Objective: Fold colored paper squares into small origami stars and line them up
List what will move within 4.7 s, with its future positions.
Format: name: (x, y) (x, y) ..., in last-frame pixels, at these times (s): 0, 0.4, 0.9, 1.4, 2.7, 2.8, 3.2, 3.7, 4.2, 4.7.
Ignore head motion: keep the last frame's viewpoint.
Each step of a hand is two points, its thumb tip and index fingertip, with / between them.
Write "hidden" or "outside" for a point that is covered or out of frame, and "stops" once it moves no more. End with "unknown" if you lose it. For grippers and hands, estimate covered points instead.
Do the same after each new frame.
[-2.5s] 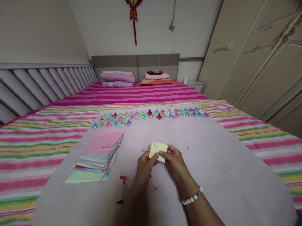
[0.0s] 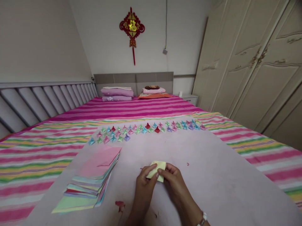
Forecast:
left hand: (159, 172)/(158, 165) (158, 172)/(157, 168) (156, 170)/(156, 171) (157, 171)/(157, 172) (157, 170)/(158, 168) (157, 170)/(158, 169) (151, 168)/(152, 173) (153, 168)/(155, 170) stops
right hand: (159, 168)/(156, 164) (158, 169)/(158, 169) (158, 169)/(159, 171) (160, 168)/(161, 164) (158, 171)/(159, 169) (158, 170)/(159, 168) (160, 166)/(161, 167) (158, 168)/(159, 168) (160, 166)/(160, 170) (159, 167)/(158, 169)

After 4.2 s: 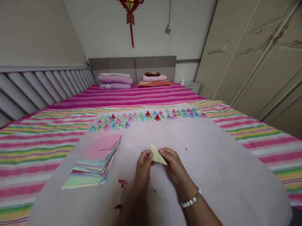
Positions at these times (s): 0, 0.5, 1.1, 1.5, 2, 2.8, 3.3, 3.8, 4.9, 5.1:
pale yellow origami paper: (157, 156) (157, 156) (157, 153) (155, 153) (157, 157) (156, 150) (156, 153) (153, 156) (153, 151) (154, 150)
right hand: (159, 150)/(159, 154) (159, 151)/(157, 152) (158, 151)/(157, 150) (157, 153)/(154, 154) (160, 155)/(156, 151) (161, 151)/(158, 147) (156, 152)/(159, 157) (151, 158)/(154, 166) (152, 158)/(155, 164) (153, 156)/(156, 163)

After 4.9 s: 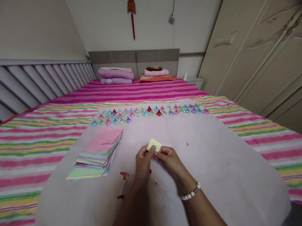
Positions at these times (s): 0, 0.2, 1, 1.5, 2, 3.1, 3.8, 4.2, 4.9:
left hand: (154, 146)/(155, 149) (154, 146)/(155, 152) (156, 147)/(152, 140) (157, 147)/(156, 142) (158, 148)/(157, 145) stops
right hand: (153, 152)/(157, 158) (154, 151)/(157, 157) (158, 147)/(159, 140) (159, 148)/(159, 141) (158, 148)/(160, 145) (161, 148)/(160, 146) (161, 149)/(160, 146) (161, 145)/(162, 144) (158, 148)/(161, 148)

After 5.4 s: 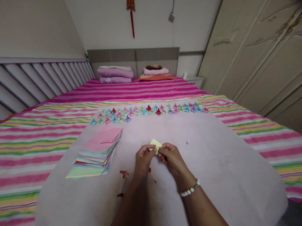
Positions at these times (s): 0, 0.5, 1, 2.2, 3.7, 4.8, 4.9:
left hand: (156, 148)/(155, 147) (156, 149)/(153, 148) (156, 148)/(153, 146) (157, 148)/(155, 146) (157, 148)/(159, 145) (157, 148)/(158, 145) (157, 147)/(153, 140)
right hand: (158, 149)/(161, 150) (158, 148)/(159, 152) (159, 144)/(158, 149) (156, 145)/(158, 150) (161, 144)/(160, 148) stops

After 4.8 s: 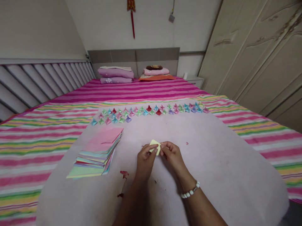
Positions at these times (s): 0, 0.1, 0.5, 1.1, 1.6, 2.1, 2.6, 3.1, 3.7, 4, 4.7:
left hand: (158, 149)/(159, 145) (157, 148)/(154, 140) (156, 148)/(146, 138) (157, 147)/(153, 141) (156, 146)/(158, 149) (159, 154)/(157, 156) (151, 145)/(155, 146) (155, 148)/(157, 146) (152, 148)/(156, 150) (158, 151)/(155, 150) (159, 150)/(153, 150)

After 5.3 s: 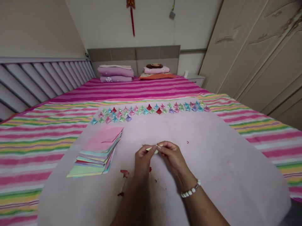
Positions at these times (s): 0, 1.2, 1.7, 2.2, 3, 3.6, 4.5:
left hand: (156, 146)/(156, 148) (153, 145)/(155, 144) (155, 146)/(155, 145) (154, 145)/(153, 145) (157, 149)/(157, 143) (153, 144)/(154, 142) (151, 145)/(151, 150)
right hand: (158, 147)/(158, 146) (159, 144)/(159, 144) (159, 144)/(158, 146) (156, 147)/(155, 143) (158, 148)/(156, 145) (158, 146)/(156, 142) (151, 151)/(158, 157)

